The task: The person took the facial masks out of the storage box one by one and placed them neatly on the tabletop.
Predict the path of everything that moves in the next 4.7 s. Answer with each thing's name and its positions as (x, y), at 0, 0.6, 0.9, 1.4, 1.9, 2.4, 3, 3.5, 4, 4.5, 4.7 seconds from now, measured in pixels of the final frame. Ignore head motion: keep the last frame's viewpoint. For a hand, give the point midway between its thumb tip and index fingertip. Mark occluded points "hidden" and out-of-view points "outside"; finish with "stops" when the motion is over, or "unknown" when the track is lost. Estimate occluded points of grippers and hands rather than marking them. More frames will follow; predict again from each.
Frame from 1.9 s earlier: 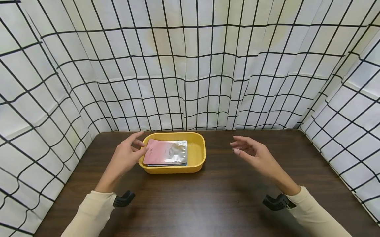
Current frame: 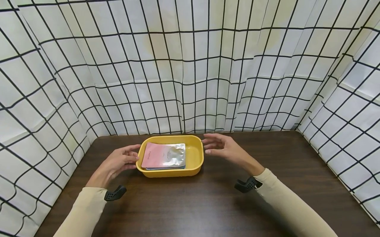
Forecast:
right hand: (197, 143) (187, 143) (184, 142) (177, 142) (171, 146) (167, 146) (165, 146) (165, 144) (168, 146) (168, 149) (168, 152)

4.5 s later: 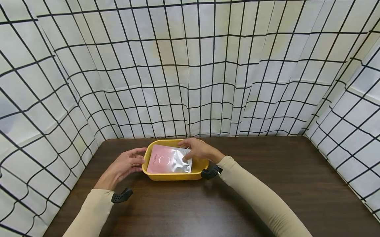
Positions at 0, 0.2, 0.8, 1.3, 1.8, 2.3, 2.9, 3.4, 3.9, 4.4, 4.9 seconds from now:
pink and silver facial mask packet: (170, 159) (170, 159) (171, 160) (175, 154) (186, 146) (202, 141) (223, 143) (233, 146) (232, 152) (231, 154) (227, 161)
right hand: (173, 152) (173, 155) (175, 152) (180, 146) (190, 137) (207, 133) (227, 135) (237, 138) (235, 145) stops

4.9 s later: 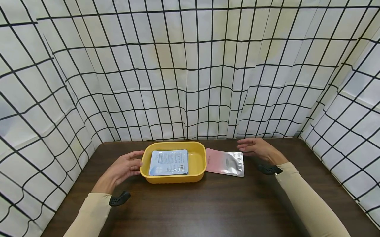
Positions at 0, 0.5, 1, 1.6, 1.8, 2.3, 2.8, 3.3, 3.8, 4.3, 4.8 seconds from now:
right hand: (232, 145) (232, 143) (229, 140) (222, 140) (219, 139) (209, 138) (199, 138) (192, 140) (184, 142) (177, 146) (173, 148)

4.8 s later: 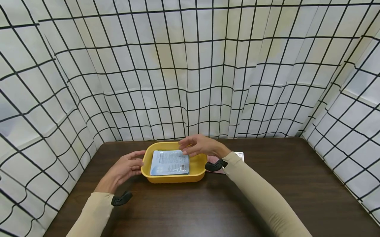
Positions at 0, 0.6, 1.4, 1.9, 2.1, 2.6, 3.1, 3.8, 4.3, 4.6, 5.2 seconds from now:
light blue facial mask packet with barcode: (170, 163) (170, 163) (167, 163) (167, 162) (168, 163) (168, 163) (172, 161) (179, 157) (184, 153) (188, 151) (203, 149)
right hand: (174, 148) (171, 150) (170, 150) (171, 147) (171, 150) (171, 157) (173, 153) (181, 146) (187, 143) (191, 141) (206, 139)

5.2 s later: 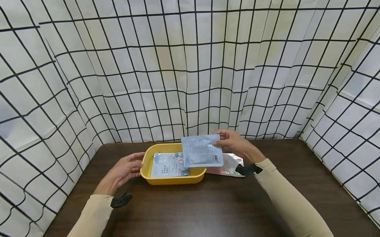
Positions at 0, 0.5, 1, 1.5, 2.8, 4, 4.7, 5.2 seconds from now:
light blue facial mask packet with barcode: (202, 151) (218, 150) (233, 150) (244, 153) (263, 163) stops
right hand: (205, 141) (220, 139) (235, 139) (247, 142) (265, 152) (266, 147) (256, 141) (246, 138)

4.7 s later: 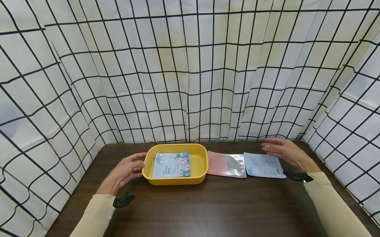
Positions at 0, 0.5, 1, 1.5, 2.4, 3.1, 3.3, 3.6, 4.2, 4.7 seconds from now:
right hand: (257, 142) (247, 139) (238, 138) (226, 136) (203, 137) (187, 143) (183, 144) (179, 147) (173, 150) (171, 152)

